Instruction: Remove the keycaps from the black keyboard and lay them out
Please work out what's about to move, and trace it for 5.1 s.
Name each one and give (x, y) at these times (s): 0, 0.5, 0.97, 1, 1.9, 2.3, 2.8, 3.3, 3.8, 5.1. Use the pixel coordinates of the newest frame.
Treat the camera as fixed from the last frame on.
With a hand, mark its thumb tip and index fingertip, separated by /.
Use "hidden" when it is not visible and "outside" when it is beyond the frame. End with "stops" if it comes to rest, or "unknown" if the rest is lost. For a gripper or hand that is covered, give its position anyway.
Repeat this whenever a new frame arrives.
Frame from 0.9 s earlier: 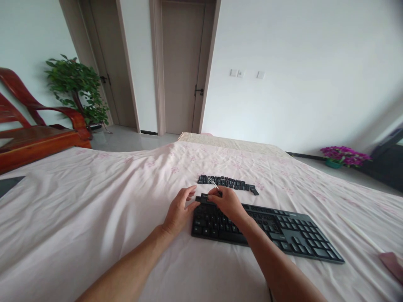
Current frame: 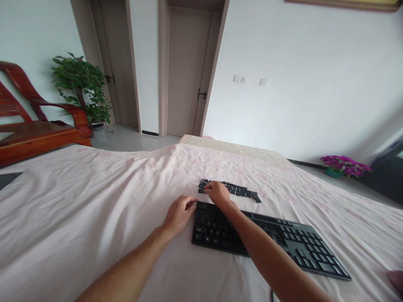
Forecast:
wire keycap puller: (207, 185) (232, 193) (224, 211) (224, 211) (218, 219) (223, 218) (223, 226) (214, 207) (217, 189) (227, 188)
small black keycap: hidden hidden hidden hidden hidden hidden (210, 207) (208, 206) (211, 192) (210, 193)
left hand: (195, 205)/(199, 202) (196, 207)/(202, 204) (204, 220)/(210, 217) (203, 219)/(210, 217) (211, 227)/(210, 224) (214, 227)/(212, 225) (208, 217)/(208, 206) (208, 212)/(203, 202) (198, 206)/(198, 196) (198, 207)/(201, 199)
right hand: (207, 191)/(206, 191) (230, 185)/(221, 195) (217, 209)/(215, 215) (217, 209)/(215, 215) (211, 218)/(207, 222) (216, 217)/(213, 224) (220, 218)/(210, 213) (211, 212)/(210, 211) (215, 190)/(213, 190) (225, 181)/(217, 190)

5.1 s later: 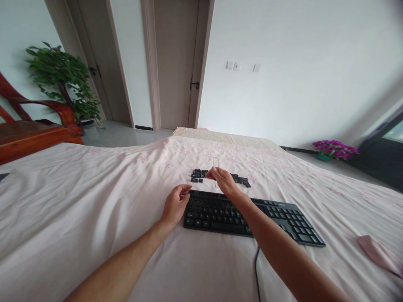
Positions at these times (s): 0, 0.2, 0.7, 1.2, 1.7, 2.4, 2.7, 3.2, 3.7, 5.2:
wire keycap puller: (216, 174) (225, 180) (223, 188) (213, 198) (213, 198) (218, 198) (213, 197) (206, 204) (210, 178) (220, 199)
small black keycap: hidden hidden hidden hidden hidden hidden (207, 195) (206, 187) (206, 182) (205, 180)
left hand: (189, 194)/(192, 187) (190, 195)/(192, 190) (200, 182)/(203, 181) (205, 196)/(206, 195) (208, 213)/(209, 208) (207, 205)/(211, 199) (198, 192)/(204, 190) (191, 191)/(199, 191) (190, 190)/(197, 188) (194, 194)/(203, 195)
right hand: (213, 168)/(207, 177) (223, 173)/(215, 181) (220, 185)/(216, 182) (208, 201)/(204, 199) (208, 201)/(204, 203) (215, 197)/(209, 198) (217, 196)/(209, 192) (207, 209)/(207, 208) (209, 180)/(208, 181) (213, 200)/(213, 200)

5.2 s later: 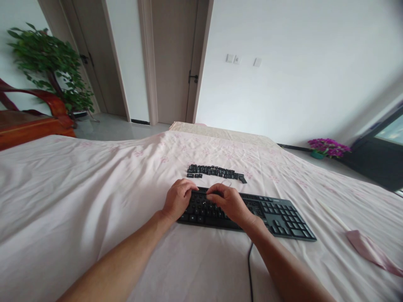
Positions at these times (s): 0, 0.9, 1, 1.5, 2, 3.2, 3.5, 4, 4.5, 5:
wire keycap puller: (215, 195) (212, 198) (212, 199) (221, 197) (211, 191) (209, 173) (213, 169) (222, 193) (221, 197) (227, 203)
small black keycap: hidden hidden hidden hidden (204, 193) (205, 176) stops
left hand: (189, 189)/(198, 191) (208, 208)/(207, 207) (209, 207)/(205, 206) (208, 204)/(210, 202) (202, 198)/(205, 183) (188, 188)/(195, 182) (188, 187)/(195, 184) (199, 193)/(205, 194) (210, 208)/(213, 205) (217, 209)/(215, 210)
right hand: (208, 196)/(208, 195) (206, 199)/(204, 201) (207, 199)/(204, 202) (215, 195)/(210, 200) (209, 192)/(207, 191) (208, 175)/(207, 176) (211, 168)/(209, 175) (218, 188)/(212, 188) (215, 195)/(213, 204) (224, 198)/(218, 208)

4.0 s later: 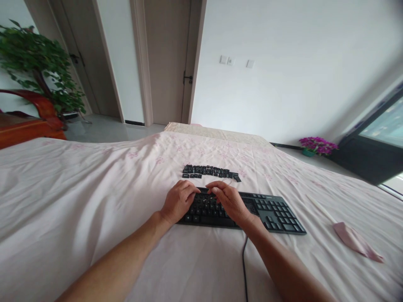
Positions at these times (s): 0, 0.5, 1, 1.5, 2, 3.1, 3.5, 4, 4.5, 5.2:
wire keycap puller: (216, 192) (215, 196) (221, 201) (228, 200) (208, 198) (211, 172) (214, 171) (251, 228) (245, 231) (249, 248)
small black keycap: hidden hidden hidden (209, 192) (203, 196) (205, 176) stops
left hand: (194, 193)/(200, 193) (205, 207)/(208, 204) (212, 207)/(210, 209) (203, 202)/(210, 191) (202, 197)/(202, 179) (184, 182)/(183, 173) (182, 181)/(181, 173) (182, 182)/(182, 175) (183, 184)/(185, 179) (184, 186)/(186, 181)
right hand: (213, 187)/(207, 188) (209, 194)/(207, 203) (218, 197)/(213, 207) (221, 195)/(212, 196) (205, 197)/(205, 197) (209, 176)/(208, 178) (213, 171)/(213, 176) (228, 227)/(222, 223) (227, 233)/(219, 230) (241, 240)/(225, 227)

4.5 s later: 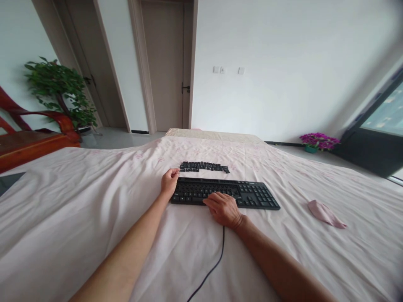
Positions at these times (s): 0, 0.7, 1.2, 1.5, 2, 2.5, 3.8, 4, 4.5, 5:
wire keycap puller: (223, 202) (221, 208) (229, 183) (210, 179) (208, 180) (209, 182) (204, 184) (203, 185) (203, 186) (207, 173)
small black keycap: hidden hidden hidden hidden hidden hidden (200, 182) (199, 183) (200, 184) (202, 173)
left hand: (179, 174)/(180, 171) (179, 175)/(181, 172) (181, 175)/(184, 171) (194, 178)/(198, 177) (198, 184)/(202, 183) (202, 191)/(203, 189) (200, 187)/(202, 175) (201, 185)/(200, 173) (202, 185)/(201, 173) (196, 182)/(198, 171)
right hand: (210, 204)/(204, 203) (216, 204)/(205, 196) (224, 180)/(220, 179) (208, 177)/(205, 178) (204, 180)/(202, 185) (204, 181)/(202, 186) (206, 183)/(202, 181) (203, 186)/(199, 183) (204, 185)/(201, 184) (205, 174)/(204, 173)

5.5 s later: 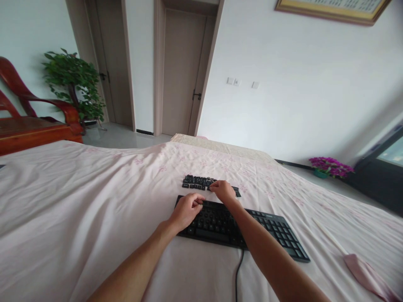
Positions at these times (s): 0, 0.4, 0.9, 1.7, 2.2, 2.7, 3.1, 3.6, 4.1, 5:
wire keycap puller: (214, 186) (213, 185) (215, 183) (227, 209) (225, 213) (224, 215) (230, 216) (219, 205) (224, 192) (217, 186)
small black keycap: hidden hidden hidden hidden hidden hidden hidden (215, 206) (219, 198) (213, 189)
left hand: (200, 206)/(206, 200) (200, 206)/(206, 202) (201, 206)/(207, 203) (206, 216)/(214, 213) (210, 220)/(214, 218) (216, 221)/(213, 221) (218, 220)/(219, 221) (211, 216)/(214, 199) (208, 209)/(211, 197) (208, 212)/(213, 206)
right hand: (212, 189)/(211, 188) (211, 187)/(211, 188) (212, 184)/(212, 188) (221, 211)/(219, 210) (216, 214)/(215, 216) (217, 213)/(216, 220) (223, 212)/(220, 218) (223, 208)/(216, 206) (221, 198)/(220, 197) (215, 189)/(214, 188)

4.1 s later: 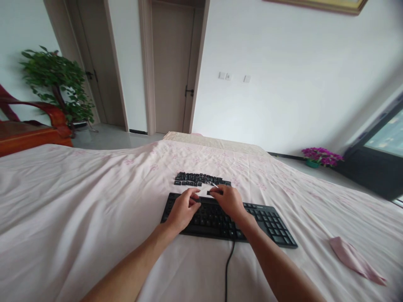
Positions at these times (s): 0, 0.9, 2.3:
wire keycap puller: (214, 186) (208, 181) (220, 209)
small black keycap: (209, 192) (204, 184) (204, 186)
left hand: (198, 204)/(200, 192) (197, 207)/(203, 201) (204, 216)/(210, 212)
right hand: (211, 192)/(210, 192) (207, 184)/(206, 183) (214, 207)/(210, 214)

